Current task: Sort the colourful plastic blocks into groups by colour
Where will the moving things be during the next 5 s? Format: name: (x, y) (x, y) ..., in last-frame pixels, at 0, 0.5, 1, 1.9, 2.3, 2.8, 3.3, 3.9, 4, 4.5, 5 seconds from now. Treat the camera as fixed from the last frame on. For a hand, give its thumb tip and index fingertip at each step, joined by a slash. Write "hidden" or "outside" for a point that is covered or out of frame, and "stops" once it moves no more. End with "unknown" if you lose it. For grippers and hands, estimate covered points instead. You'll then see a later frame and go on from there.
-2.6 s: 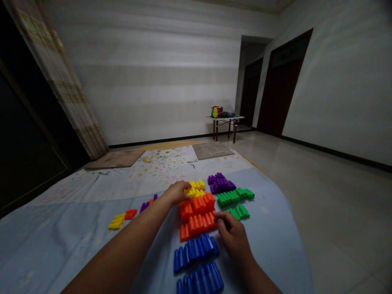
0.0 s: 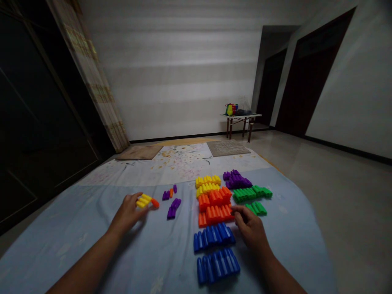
yellow plastic block: (144, 201) (161, 189) (203, 183) (204, 186) (204, 186) hidden hidden hidden hidden hidden hidden
orange double block: (155, 203) (167, 206) (167, 206) (167, 206) (167, 206) (167, 206) (167, 206) (162, 215) (159, 227) (160, 259) (239, 227)
left hand: (150, 205)/(145, 195) (164, 193)/(160, 184) (204, 187)/(203, 177) (153, 200)/(154, 197) (156, 211)/(158, 207) (149, 211)/(154, 207) (141, 211)/(149, 209) (137, 211)/(147, 209) (137, 212)/(146, 210) (140, 213)/(147, 211) unknown
right hand: (235, 212)/(231, 210) (235, 212)/(230, 209) (236, 211)/(231, 209) (236, 213)/(231, 209) (238, 214)/(234, 210) (234, 217)/(230, 212) (163, 219)/(160, 216) (159, 223)/(157, 210) (157, 237)/(154, 221) (155, 272)/(151, 251) (238, 234)/(231, 218)

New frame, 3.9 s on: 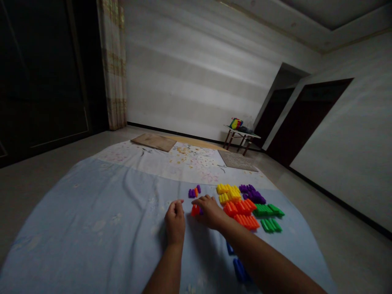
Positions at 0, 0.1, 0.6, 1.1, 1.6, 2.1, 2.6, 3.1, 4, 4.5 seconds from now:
orange double block: (195, 210) (197, 221) (204, 250) (270, 235) (265, 238) (257, 218) stops
orange single block: (196, 192) (196, 192) (196, 192) (196, 192) (196, 192) (196, 192) (196, 192) (196, 192) (202, 205) (208, 254)
right hand: (195, 217)/(191, 204) (199, 230)/(192, 214) (204, 261)/(196, 242) (271, 241)/(264, 226) (269, 243)/(263, 233) (263, 224)/(259, 217) (264, 219)/(260, 215) (220, 193)/(216, 192) (199, 209)/(199, 201) (207, 266)/(204, 249)

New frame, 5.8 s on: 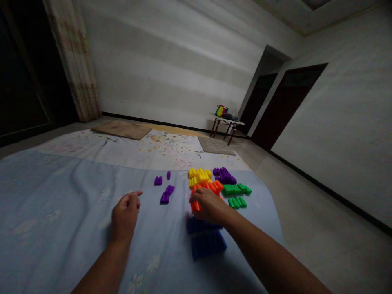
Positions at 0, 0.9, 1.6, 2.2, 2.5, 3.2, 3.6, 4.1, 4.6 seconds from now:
purple double block: (158, 180) (158, 180) (158, 180) (158, 180) (158, 180) (157, 204) (156, 206) (191, 204) (224, 201)
purple double block: (170, 190) (170, 190) (170, 190) (166, 191) (161, 209) stops
purple double block: (165, 198) (165, 198) (165, 198) (164, 200) (167, 218) stops
purple single block: (168, 176) (168, 176) (168, 176) (168, 176) (168, 176) (151, 207) (150, 207) (157, 202) (157, 202)
right hand: (195, 213)/(190, 204) (199, 207)/(196, 203) (191, 198)/(186, 195) (172, 194)/(165, 187) (164, 195)/(156, 190) (156, 209)/(150, 203) (152, 210)/(154, 202) (148, 215)/(149, 204) (225, 210)/(222, 197)

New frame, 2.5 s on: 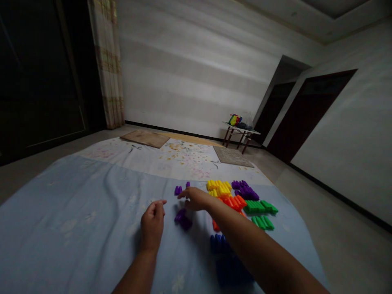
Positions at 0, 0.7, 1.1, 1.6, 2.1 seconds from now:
purple double block: (178, 190) (180, 215) (180, 218) (215, 219) (252, 220)
purple single block: (188, 185) (174, 218) (174, 218) (180, 213) (180, 213)
right hand: (186, 206)/(178, 200) (179, 220)/(173, 213) (176, 221)/(177, 213) (173, 226)/(172, 214) (254, 230)/(250, 215)

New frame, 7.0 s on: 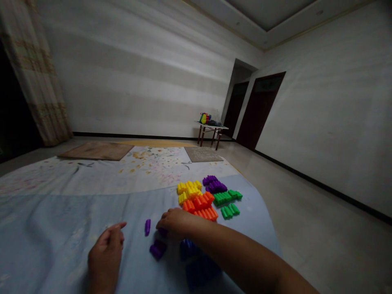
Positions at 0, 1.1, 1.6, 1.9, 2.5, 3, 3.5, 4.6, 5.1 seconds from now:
purple double block: (162, 230) (210, 173) (214, 175) (214, 177) hidden hidden hidden hidden hidden
purple double block: (157, 250) (157, 250) (157, 250) (157, 250) (157, 250) (158, 251) (154, 256) (212, 173) (211, 177)
right hand: (166, 236)/(157, 230) (211, 177)/(207, 170) (212, 175)/(212, 174) (212, 176)/(212, 175) (190, 193)/(181, 191) (162, 261)/(150, 251) (155, 267)/(146, 252) (214, 177)/(210, 170) (214, 179)/(208, 174)

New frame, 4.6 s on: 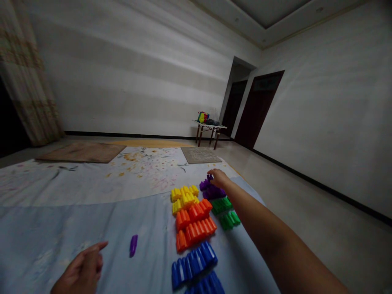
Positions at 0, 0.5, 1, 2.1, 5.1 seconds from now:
right hand: (212, 181)/(207, 174) (212, 183)/(206, 178) (210, 179)/(205, 176) (137, 249)/(129, 251) (225, 202)/(221, 210)

